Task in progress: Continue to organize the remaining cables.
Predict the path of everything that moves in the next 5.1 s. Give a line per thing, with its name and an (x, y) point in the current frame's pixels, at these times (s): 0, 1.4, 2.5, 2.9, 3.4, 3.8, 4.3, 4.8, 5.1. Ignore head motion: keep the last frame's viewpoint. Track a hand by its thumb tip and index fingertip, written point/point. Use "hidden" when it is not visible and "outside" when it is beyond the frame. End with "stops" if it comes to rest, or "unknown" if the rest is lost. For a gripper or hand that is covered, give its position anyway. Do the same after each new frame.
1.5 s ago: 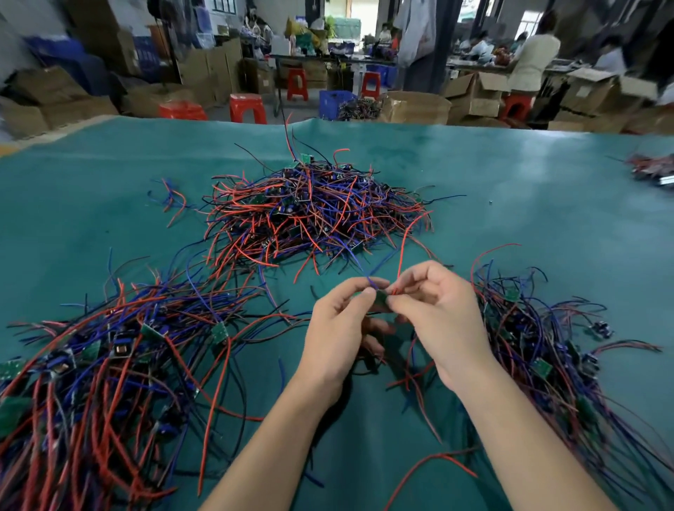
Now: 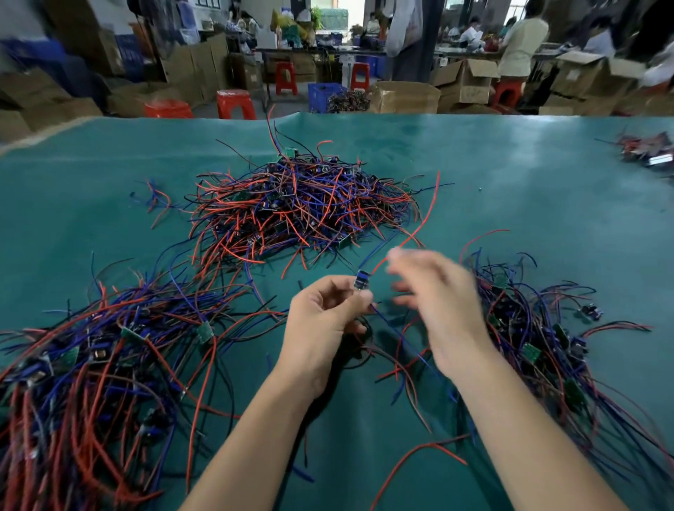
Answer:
small circuit board with red, blue and black wires: hidden hidden (300, 281) (299, 276) (301, 275) (305, 275) (345, 283) (391, 293) (381, 291)
left hand: (369, 296)/(364, 288) (378, 311)/(391, 315) (333, 272)/(357, 279) (344, 280)/(366, 277) (335, 299)/(316, 265) (346, 299)/(322, 269) (347, 298)/(351, 280) (355, 283)/(358, 283) (385, 298)/(386, 289)
right hand: (394, 257)/(389, 261) (338, 205)/(319, 188) (366, 361)/(369, 385) (340, 332)/(354, 332) (371, 314)/(381, 327) (357, 320)/(362, 330) (354, 293)/(362, 301) (387, 275)/(394, 266) (381, 275)/(382, 256)

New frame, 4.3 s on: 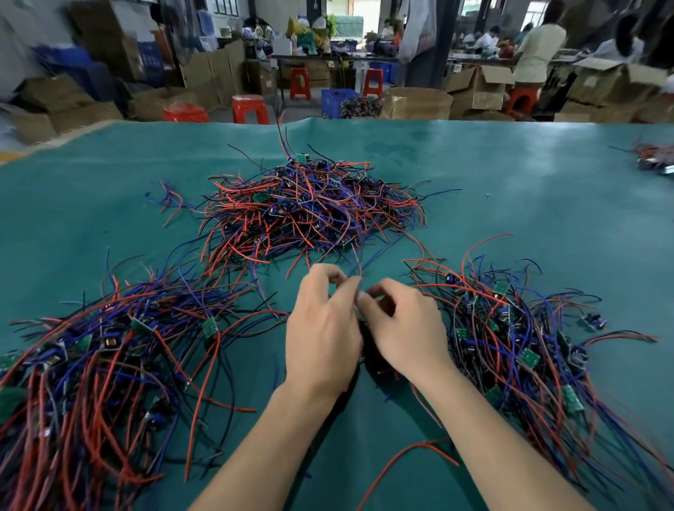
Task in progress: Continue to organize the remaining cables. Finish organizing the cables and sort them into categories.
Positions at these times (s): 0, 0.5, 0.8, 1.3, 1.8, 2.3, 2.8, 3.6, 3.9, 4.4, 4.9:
small circuit board with red, blue and black wires: (347, 283) (391, 293) (382, 292) (375, 293) (394, 292) (374, 276) hidden hidden hidden hidden hidden
small circuit board with red, blue and black wires: hidden hidden hidden hidden hidden hidden hidden hidden (374, 254) (372, 298) (371, 291)
left hand: (348, 297)/(353, 281) (356, 283)/(359, 283) (384, 298)/(386, 290) (382, 312)/(381, 293) (390, 313)/(387, 319) (367, 295)/(373, 293) (396, 320)/(397, 324) (367, 305)/(379, 305) (323, 264)/(352, 276) (375, 307)/(372, 295) (369, 299)/(370, 291)
right hand: (356, 293)/(364, 302) (387, 276)/(394, 267) (381, 276)/(384, 257) (378, 276)/(378, 282) (427, 253)/(428, 271) (418, 244)/(417, 240) (585, 194)/(566, 193) (336, 213)/(336, 230) (398, 239)/(404, 269) (339, 370)/(367, 376) (375, 283)/(388, 303)

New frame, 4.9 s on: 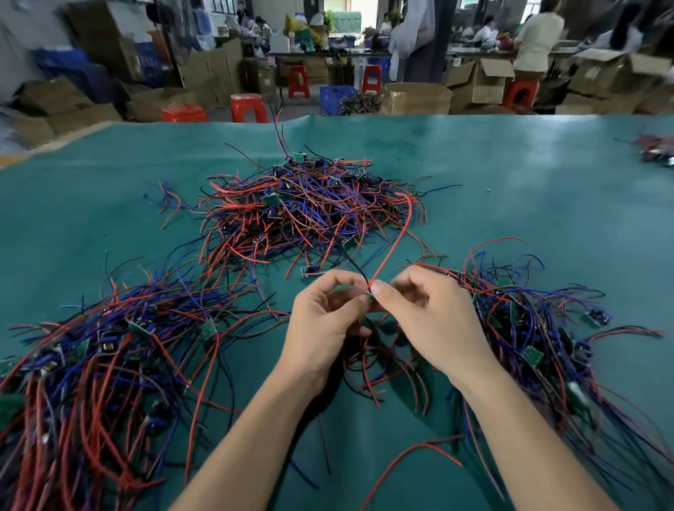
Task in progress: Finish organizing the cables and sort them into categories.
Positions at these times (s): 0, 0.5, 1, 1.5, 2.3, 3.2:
small circuit board with red, blue and black wires: (370, 291) (382, 283) (384, 279) (377, 291) (384, 292) (379, 298)
left hand: (369, 299)/(369, 291) (372, 287)/(371, 290) (376, 277)/(378, 299) (367, 269)/(387, 301) (386, 305)/(384, 315) (380, 294)/(385, 307)
right hand: (374, 283)/(387, 302) (391, 279)/(382, 278) (395, 274)/(382, 260) (381, 285)/(379, 277) (388, 268)/(388, 291) (373, 278)/(372, 292)

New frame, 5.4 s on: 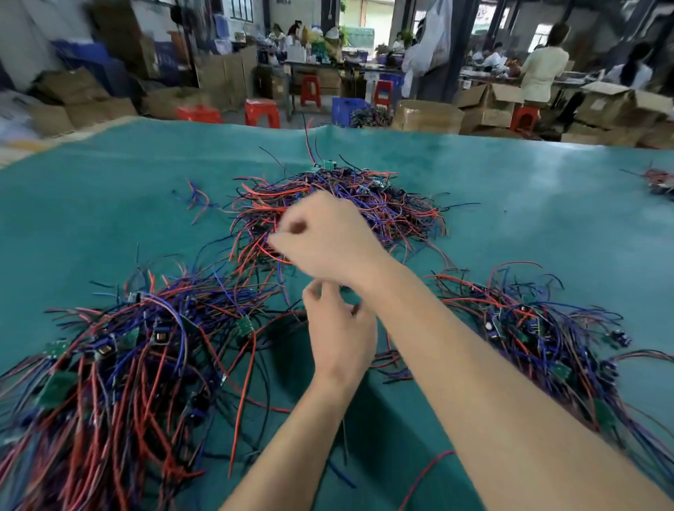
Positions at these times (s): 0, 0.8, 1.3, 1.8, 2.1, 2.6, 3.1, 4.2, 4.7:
small circuit board with red, blue and black wires: hidden (409, 295) (399, 293) (421, 301) (433, 309) (415, 288) (569, 275) hidden hidden
small circuit board with red, blue and black wires: hidden hidden hidden hidden hidden hidden hidden (363, 275) (399, 284)
left hand: (355, 301)/(352, 285) (395, 294)/(411, 288) (388, 292)/(401, 295) (415, 310)/(410, 298) (414, 318)/(421, 317) (399, 298)/(402, 309) (400, 306)/(406, 315) (368, 278)/(383, 292) (400, 307)/(408, 306)
right hand: (280, 238)/(292, 254) (413, 311)/(411, 286) (399, 298)/(404, 295) (418, 286)/(420, 287) (470, 263)/(470, 267) (395, 293)/(399, 289) (565, 247)/(564, 267) (395, 339)/(406, 352) (417, 288)/(422, 319)

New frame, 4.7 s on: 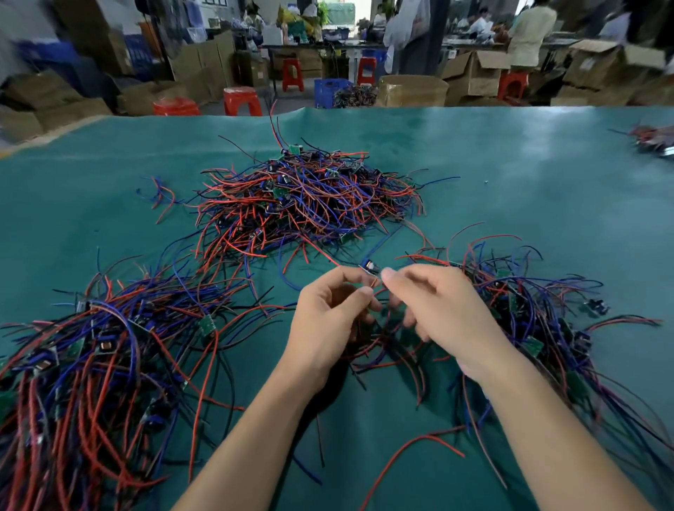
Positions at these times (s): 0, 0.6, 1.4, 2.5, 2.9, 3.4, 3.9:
small circuit board with red, blue and black wires: (370, 268) (357, 273) (390, 285) (446, 234) (432, 180) (124, 320) (124, 320)
left hand: (368, 291)/(375, 289) (350, 268)/(371, 285) (382, 299)/(398, 309) (389, 299)/(399, 308) (391, 307)/(399, 317) (385, 312)/(389, 316) (384, 308)/(390, 311)
right hand: (382, 270)/(392, 302) (372, 298)/(359, 282) (400, 267)/(397, 272) (443, 230)/(439, 245) (430, 142)/(426, 176) (291, 232)/(298, 223) (352, 237)/(350, 232)

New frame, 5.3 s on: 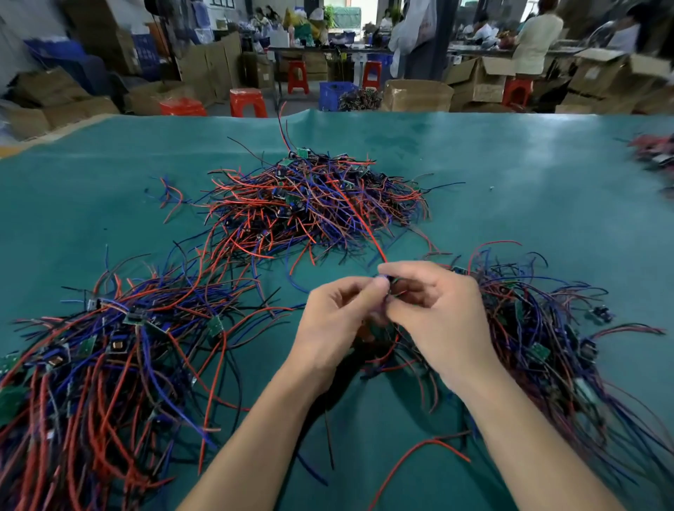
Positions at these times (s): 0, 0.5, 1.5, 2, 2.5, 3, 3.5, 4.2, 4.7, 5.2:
small circuit board with red, blue and black wires: (386, 282) (397, 292) (403, 275) (258, 128) (118, 365) stops
small circuit board with red, blue and black wires: hidden hidden hidden hidden hidden (345, 234) (364, 260) (390, 301) (416, 285) (401, 290)
left hand: (383, 278)/(389, 297) (396, 304)/(395, 317) (398, 302)/(398, 317) (406, 311)/(410, 308) (377, 302)/(386, 297) (353, 277)/(362, 273) (354, 269)/(362, 271) (400, 319)/(394, 297) (393, 309)/(400, 316) (397, 302)/(403, 317)
right hand: (385, 310)/(376, 273) (402, 279)/(412, 261) (390, 278)/(399, 281) (219, 129)/(241, 174) (326, 241)/(326, 236) (385, 250)/(394, 255) (389, 293)/(380, 298) (386, 289)/(385, 282) (428, 266)/(428, 267) (416, 265)/(417, 269)

